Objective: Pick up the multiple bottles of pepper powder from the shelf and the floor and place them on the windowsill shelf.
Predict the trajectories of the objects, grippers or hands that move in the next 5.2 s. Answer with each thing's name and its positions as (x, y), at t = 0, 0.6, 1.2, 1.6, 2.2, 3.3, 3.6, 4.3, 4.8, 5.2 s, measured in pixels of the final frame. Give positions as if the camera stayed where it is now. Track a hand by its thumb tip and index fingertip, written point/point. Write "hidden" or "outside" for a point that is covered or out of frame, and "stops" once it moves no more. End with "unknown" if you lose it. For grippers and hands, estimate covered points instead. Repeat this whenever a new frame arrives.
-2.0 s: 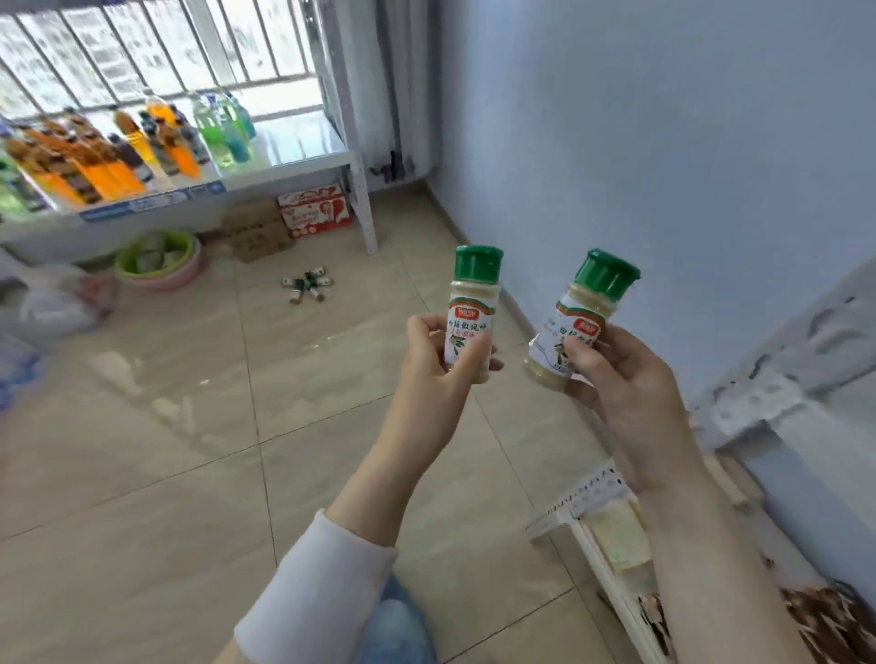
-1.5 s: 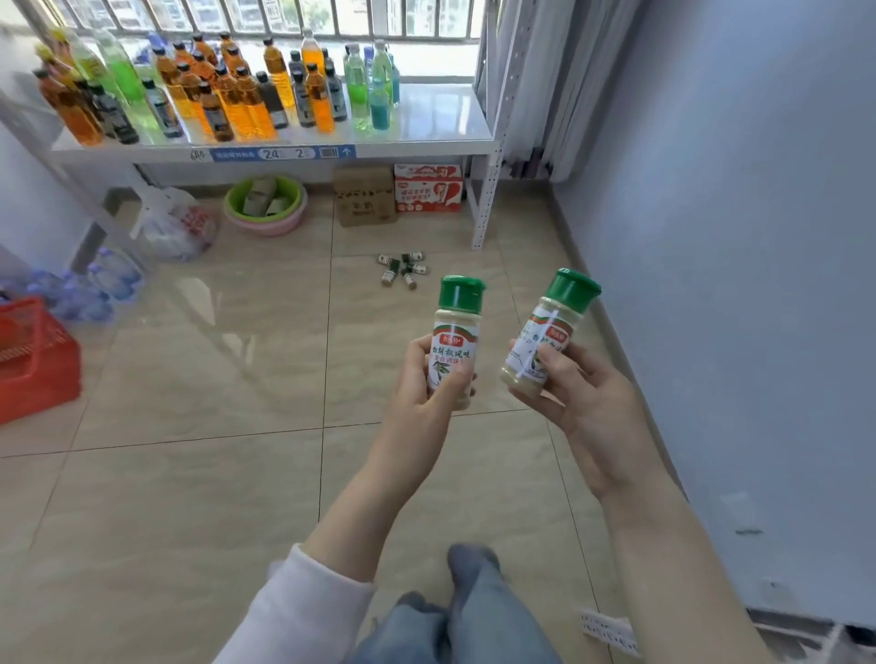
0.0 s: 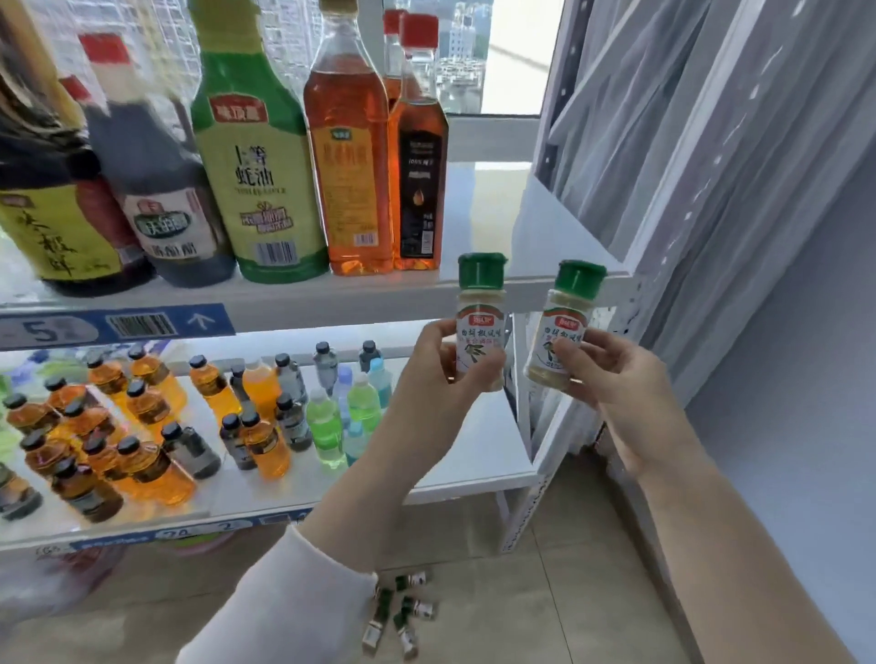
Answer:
white pepper shaker with bright green cap: (564, 324) (498, 159) (447, 154) (452, 144) (452, 144) (452, 144) hidden hidden hidden hidden
white pepper shaker with bright green cap: (480, 322) (498, 204) (474, 201) (469, 196) (475, 174) (457, 168) (457, 168) hidden hidden hidden
left hand: (501, 347)/(483, 327) (520, 202)/(506, 205) (494, 183)/(479, 200) (486, 195)/(471, 195) (490, 192)/(456, 181) (523, 203)/(490, 180) (520, 301)/(503, 258) outside unknown
right hand: (556, 345)/(556, 326) (484, 185)/(490, 174) (438, 173)/(443, 162) (465, 127)/(471, 138) (466, 153)/(471, 135) (505, 161)/(522, 137) (534, 274)/(555, 249) outside unknown

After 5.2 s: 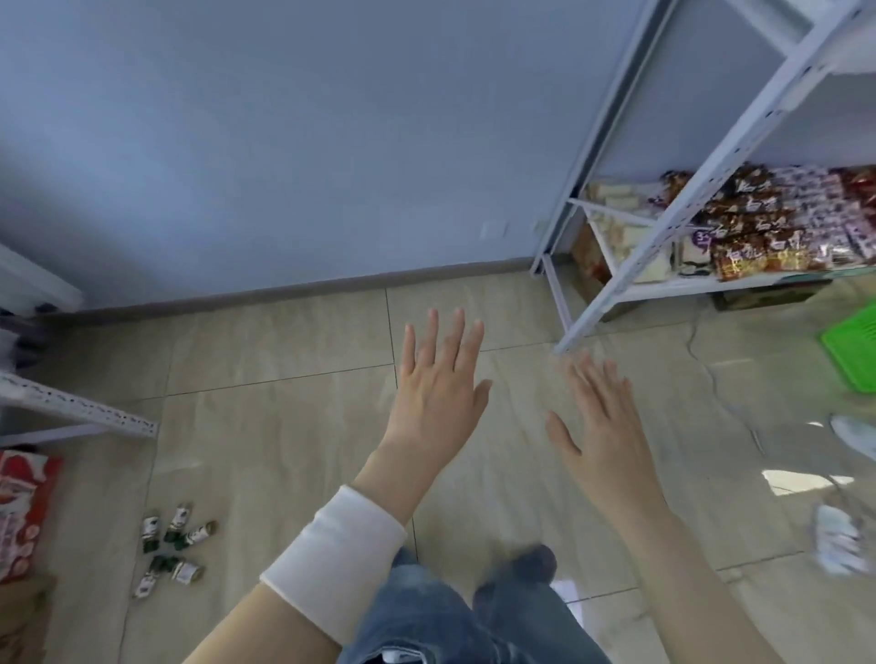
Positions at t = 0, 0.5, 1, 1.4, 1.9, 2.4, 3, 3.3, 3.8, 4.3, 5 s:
pepper salt shaker with dark green cap: hidden hidden hidden outside outside outside outside outside outside outside (508, 342)
greenish-brown spice shaker with dark green cap: hidden hidden hidden outside outside outside outside outside outside outside (493, 264)
left hand: (489, 369)/(474, 306) (761, 292)/(730, 240) outside/(862, 126) outside outside outside outside outside outside outside (509, 337)/(492, 348)
right hand: (544, 404)/(562, 362) (807, 321)/(817, 285) outside outside outside outside outside outside outside outside (501, 268)/(464, 283)

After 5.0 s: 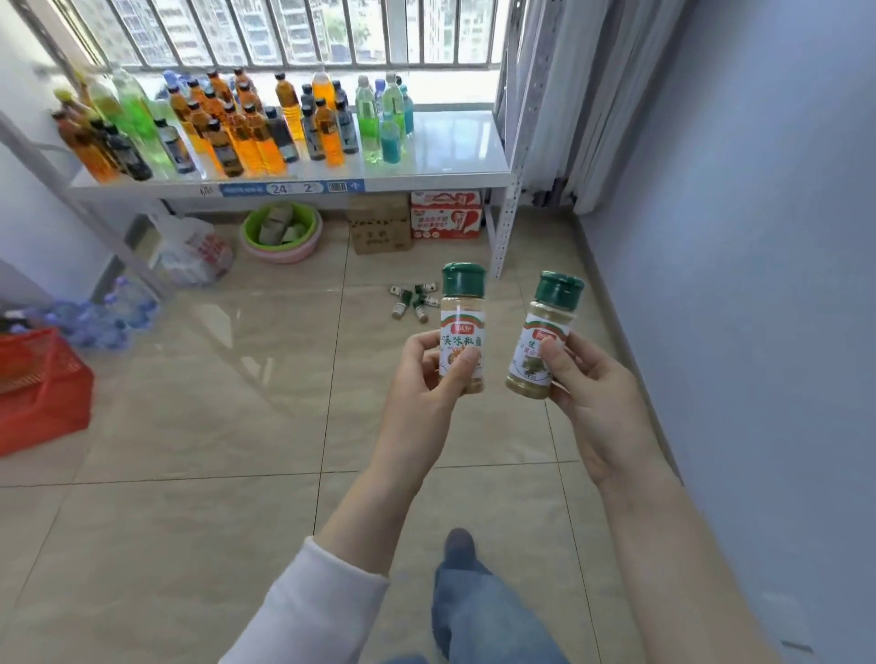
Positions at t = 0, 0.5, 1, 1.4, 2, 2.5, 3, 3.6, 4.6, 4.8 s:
pepper salt shaker with dark green cap: (461, 329) (430, 95) outside outside outside outside outside outside outside outside
greenish-brown spice shaker with dark green cap: (543, 335) (477, 107) outside outside outside outside stops
left hand: (475, 348)/(466, 336) (442, 107)/(432, 112) outside outside outside outside outside outside outside (473, 16)/outside
right hand: (541, 344)/(532, 326) (475, 109)/(469, 112) outside outside outside outside outside outside outside (499, 21)/(516, 10)

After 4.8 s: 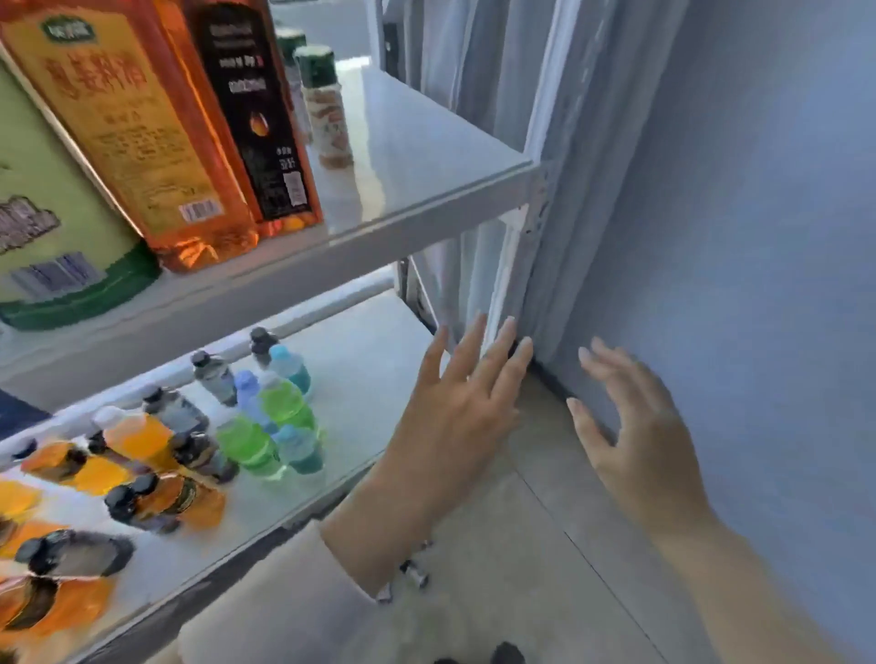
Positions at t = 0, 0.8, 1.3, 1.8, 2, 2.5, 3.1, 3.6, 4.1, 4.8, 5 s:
left hand: (507, 401)/(514, 340) outside unknown

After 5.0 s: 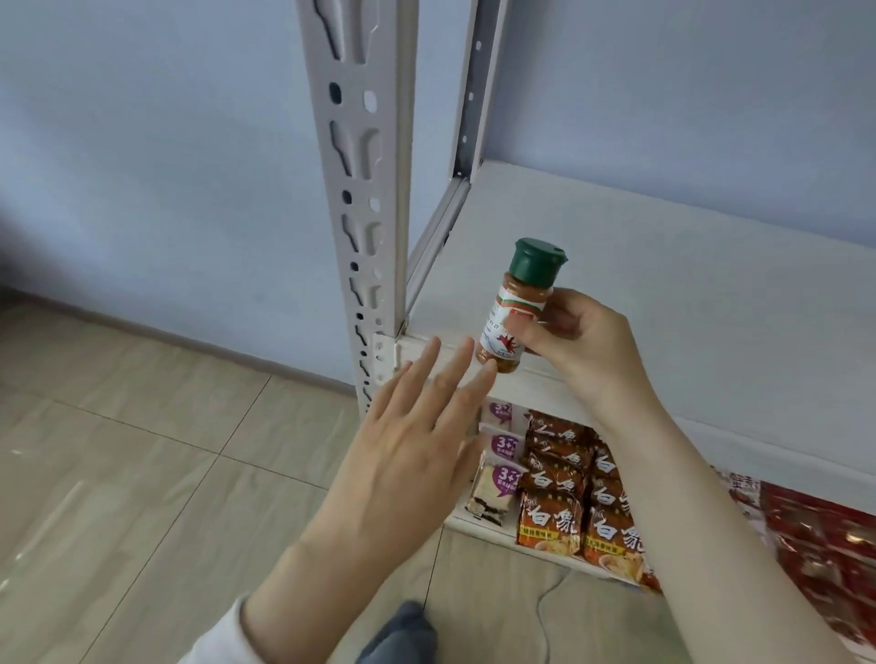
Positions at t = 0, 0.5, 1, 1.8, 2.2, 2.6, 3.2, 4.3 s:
red chili powder shaker with dark green cap: (520, 305) (266, 464) outside outside outside outside outside hidden
left hand: (481, 430)/(481, 365) (222, 589)/(224, 499) outside outside outside outside outside outside
right hand: (500, 319)/(510, 290) (253, 479)/(269, 442) outside outside outside outside outside outside

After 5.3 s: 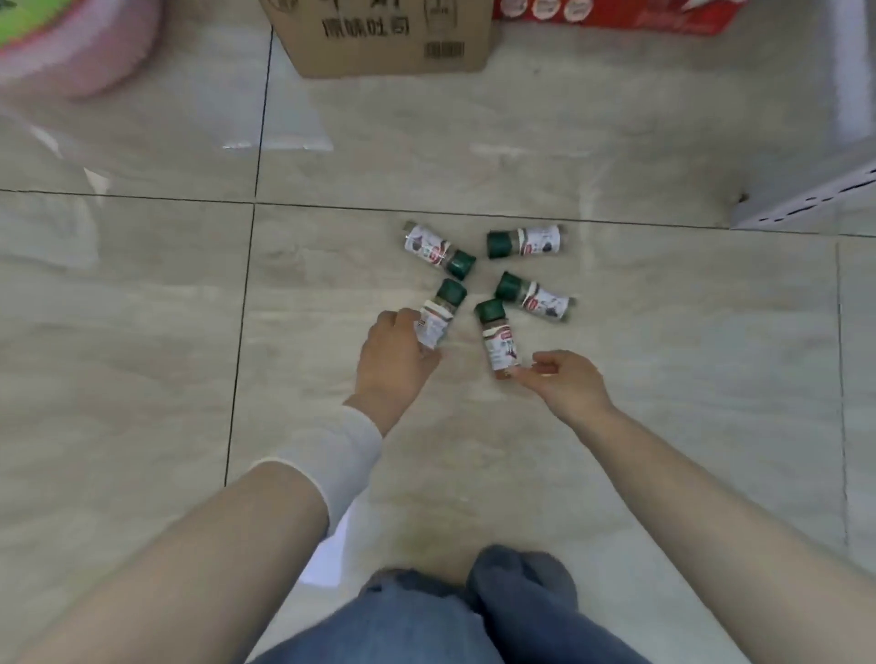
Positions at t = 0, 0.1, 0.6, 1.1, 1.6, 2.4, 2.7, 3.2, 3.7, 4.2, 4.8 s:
right hand: (507, 368)/(531, 358) (502, 350)/(528, 338) (495, 360)/(506, 357) unknown

